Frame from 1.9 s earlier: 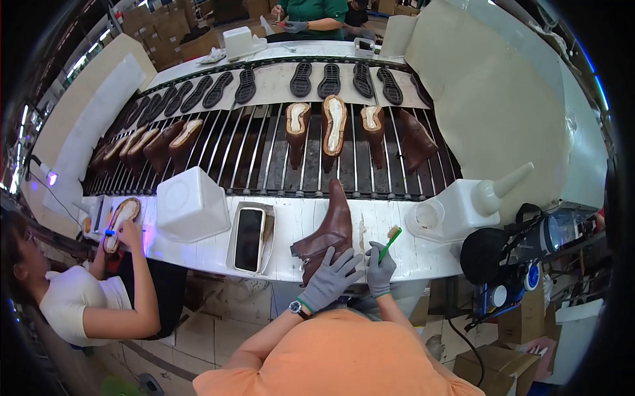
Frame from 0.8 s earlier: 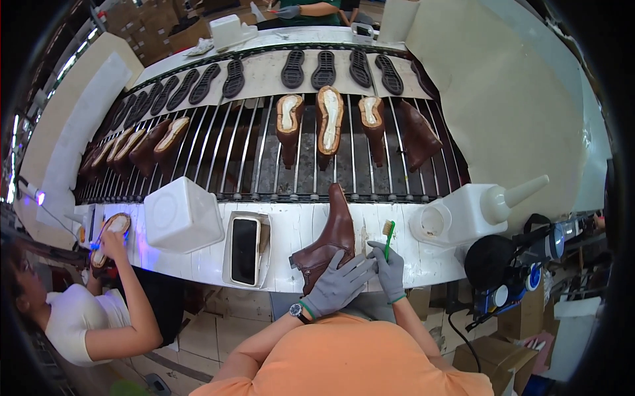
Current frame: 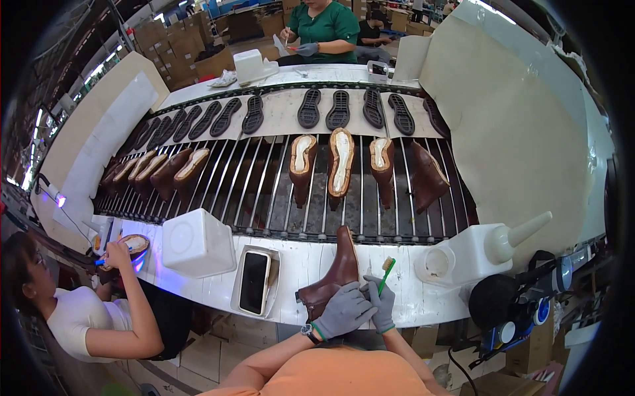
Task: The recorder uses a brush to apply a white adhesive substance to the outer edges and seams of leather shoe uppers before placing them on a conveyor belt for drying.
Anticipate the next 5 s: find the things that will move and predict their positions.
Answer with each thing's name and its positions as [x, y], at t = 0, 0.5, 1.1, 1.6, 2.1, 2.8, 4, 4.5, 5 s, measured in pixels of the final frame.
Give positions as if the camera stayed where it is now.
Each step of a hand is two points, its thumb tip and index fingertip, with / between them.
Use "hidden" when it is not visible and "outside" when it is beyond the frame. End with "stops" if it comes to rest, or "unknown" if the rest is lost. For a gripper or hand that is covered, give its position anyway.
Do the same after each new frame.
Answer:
green toothbrush: [385, 276] [385, 275] [415, 255] [423, 259] [444, 265] [441, 269] [443, 270] [383, 312] [379, 300]
brown leather ankle boot: [335, 276] [335, 276] [340, 285] [339, 287] [341, 284] [316, 286] [323, 297] [351, 303] [355, 303]
left hand: [374, 309]/[366, 310] [374, 308]/[367, 308] [343, 272]/[328, 254] [287, 222]/[274, 214] [349, 272]/[338, 268] [335, 294]/[321, 272] [335, 297]/[322, 279] [332, 299]/[345, 288] [353, 309]/[339, 284]
right hand: [371, 283]/[366, 278] [372, 281]/[366, 276] [413, 273]/[411, 262] [422, 277]/[417, 269] [445, 278]/[451, 271] [446, 276]/[448, 278] [448, 278]/[439, 275] [392, 324]/[389, 307] [391, 315]/[387, 302]

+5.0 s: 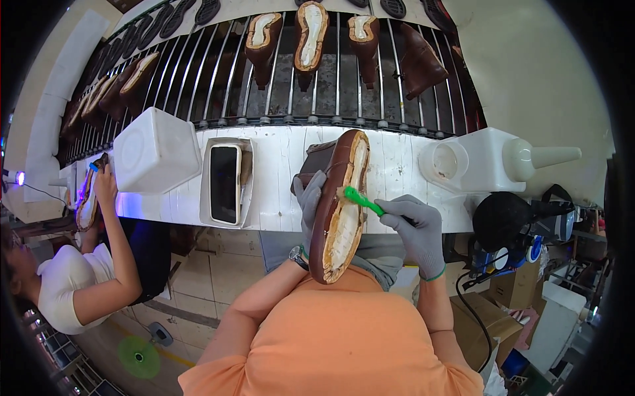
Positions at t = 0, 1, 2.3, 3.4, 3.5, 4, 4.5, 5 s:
green toothbrush: [367, 203] [380, 147] [351, 245] [363, 229] [363, 227] [375, 173] [398, 154] [403, 115]
brown leather ankle boot: [336, 205] hidden [337, 202] [343, 205] [344, 205] [354, 174] [363, 171] [355, 156]
right hand: [382, 224]/[377, 207] [392, 164]/[392, 154] [376, 250]/[368, 236] [389, 241]/[381, 224] [388, 242]/[382, 225] [417, 190]/[411, 171] [424, 181]/[428, 161] [429, 137]/[427, 116]

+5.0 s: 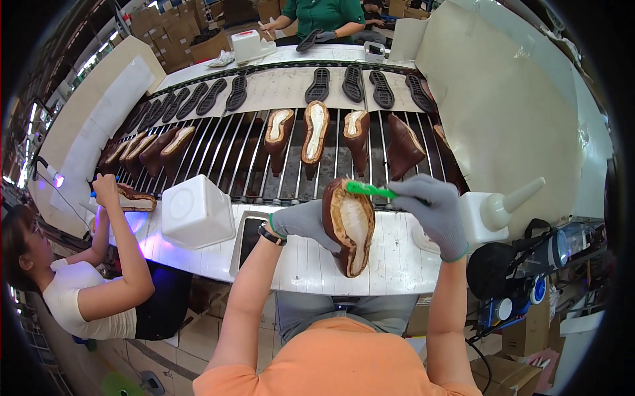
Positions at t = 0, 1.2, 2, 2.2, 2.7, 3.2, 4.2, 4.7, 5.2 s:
green toothbrush: [375, 191] [441, 220] [437, 237] [437, 238] [393, 261] [388, 235] [390, 205] [393, 254] [394, 280]
brown leather ankle boot: [349, 226] [334, 214] [316, 254] [321, 252] [352, 252] [360, 254] [361, 253] [357, 248] [351, 244]
left hand: [339, 252]/[357, 217] [332, 243]/[337, 208] [307, 242]/[328, 235] [318, 247]/[322, 228] [338, 228]/[343, 217] [351, 237]/[350, 218] [363, 248]/[357, 217] [351, 232]/[352, 215] [342, 225]/[343, 210]
right hand: [395, 204]/[392, 189] [446, 236]/[448, 229] [440, 252]/[437, 251] [443, 249]/[435, 247] [411, 266]/[405, 252] [405, 243]/[400, 230] [411, 213]/[404, 200] [416, 254]/[407, 243] [417, 272]/[407, 260]

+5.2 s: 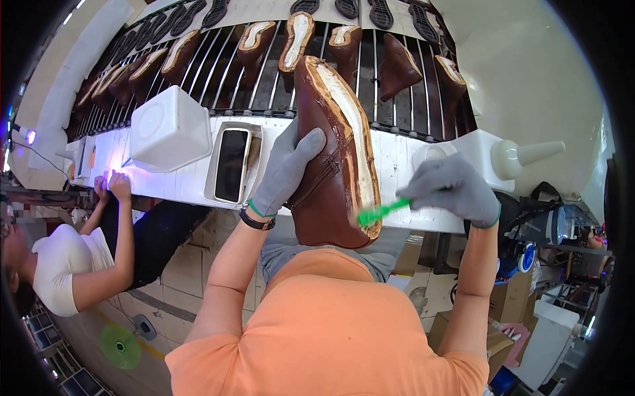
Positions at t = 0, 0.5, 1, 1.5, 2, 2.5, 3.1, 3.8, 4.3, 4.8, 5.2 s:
green toothbrush: [385, 210] [390, 205] [394, 218] [385, 199] [376, 182] [408, 163] [385, 62] [318, 216] [412, 174] [415, 194] [414, 193]
brown leather ankle boot: [333, 158] [339, 167] [348, 204] [351, 223] [347, 219] [340, 213] [273, 137] [298, 127] [317, 167] [326, 175] [270, 117]
left hand: [322, 132]/[326, 118] [326, 128]/[335, 125] [352, 151]/[368, 165] [405, 227]/[401, 205] [380, 197]/[386, 184] [321, 170]/[346, 165] [291, 137]/[250, 113] [295, 136]/[278, 131] [322, 154]/[308, 129] [320, 220]/[323, 182] [250, 139]/[249, 140]
right hand: [414, 203]/[403, 186] [418, 208]/[407, 190] [420, 215]/[407, 197] [411, 200]/[396, 179] [402, 186]/[389, 164] [430, 158]/[417, 149] [411, 94]/[404, 74] [360, 210]/[348, 195] [408, 190]/[401, 183] [412, 206]/[403, 201] [412, 207]/[402, 201]

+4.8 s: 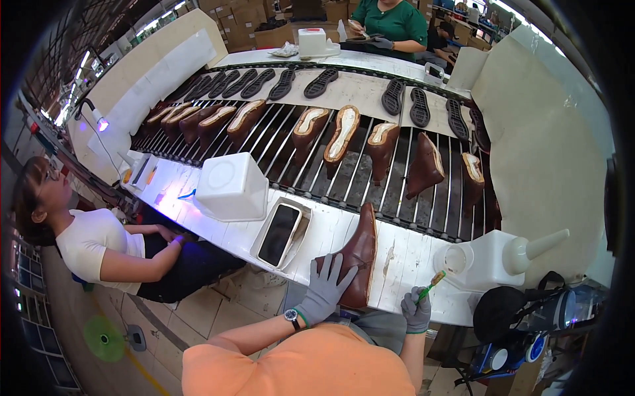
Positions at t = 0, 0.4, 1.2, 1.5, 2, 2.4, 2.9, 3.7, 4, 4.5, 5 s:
green toothbrush: [430, 286] [428, 285] [431, 284] [431, 288] [431, 286] [430, 288] [424, 287] [419, 279] [465, 270] [459, 268] [459, 278]
brown leather ankle boot: [355, 259] [319, 201] [283, 122] [282, 123] [275, 127] stops
brown leather ankle boot: [341, 139] [341, 139] [341, 139] [341, 139] [341, 139] [341, 139] [341, 126] [392, 221] [382, 245] [383, 257] [341, 267]
left hand: [340, 296]/[350, 264] [299, 216]/[298, 217] [285, 138]/[276, 138] [288, 143]/[272, 131] [274, 144]/[263, 137] [291, 118]/[270, 114] [335, 152]/[320, 126] [358, 242]/[358, 218] [388, 290]/[396, 275] [390, 243]/[373, 238] [354, 274]/[349, 253]
right hand: [425, 296]/[417, 292] [424, 297]/[416, 291] [425, 295]/[419, 291] [427, 298]/[420, 294] [427, 295]/[420, 293] [427, 295]/[418, 295] [422, 297]/[414, 293] [416, 292]/[408, 283] [463, 282]/[464, 278] [464, 276]/[464, 280] [462, 283]/[456, 279]

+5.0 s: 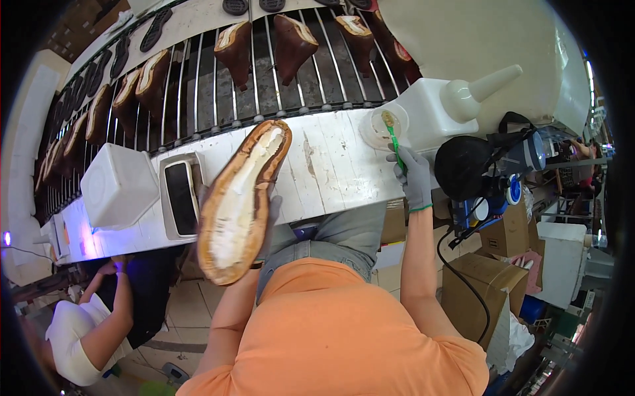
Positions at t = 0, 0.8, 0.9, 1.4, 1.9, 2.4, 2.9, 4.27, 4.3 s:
green toothbrush: [395, 145] [313, 209] [315, 205] [318, 192] [328, 133] [328, 129] [321, 180] [304, 193] [304, 189]
brown leather ankle boot: [243, 201] [297, 201] [296, 201] [298, 200] [298, 197] [299, 197] [298, 197] [302, 186] [302, 183]
left hand: [270, 197]/[250, 178] [295, 201]/[276, 186] [296, 201]/[274, 183] [305, 201]/[275, 184] [305, 200]/[278, 190] [311, 200]/[281, 188] [308, 195]/[277, 181] [299, 227]/[301, 167] [299, 225]/[303, 168]
right hand: [401, 148]/[391, 147] [329, 220]/[325, 204] [332, 220]/[328, 203] [336, 204]/[332, 191] [344, 151]/[344, 145] [343, 145]/[344, 140] [341, 193]/[335, 185] [346, 190]/[336, 175] [347, 185]/[337, 170]

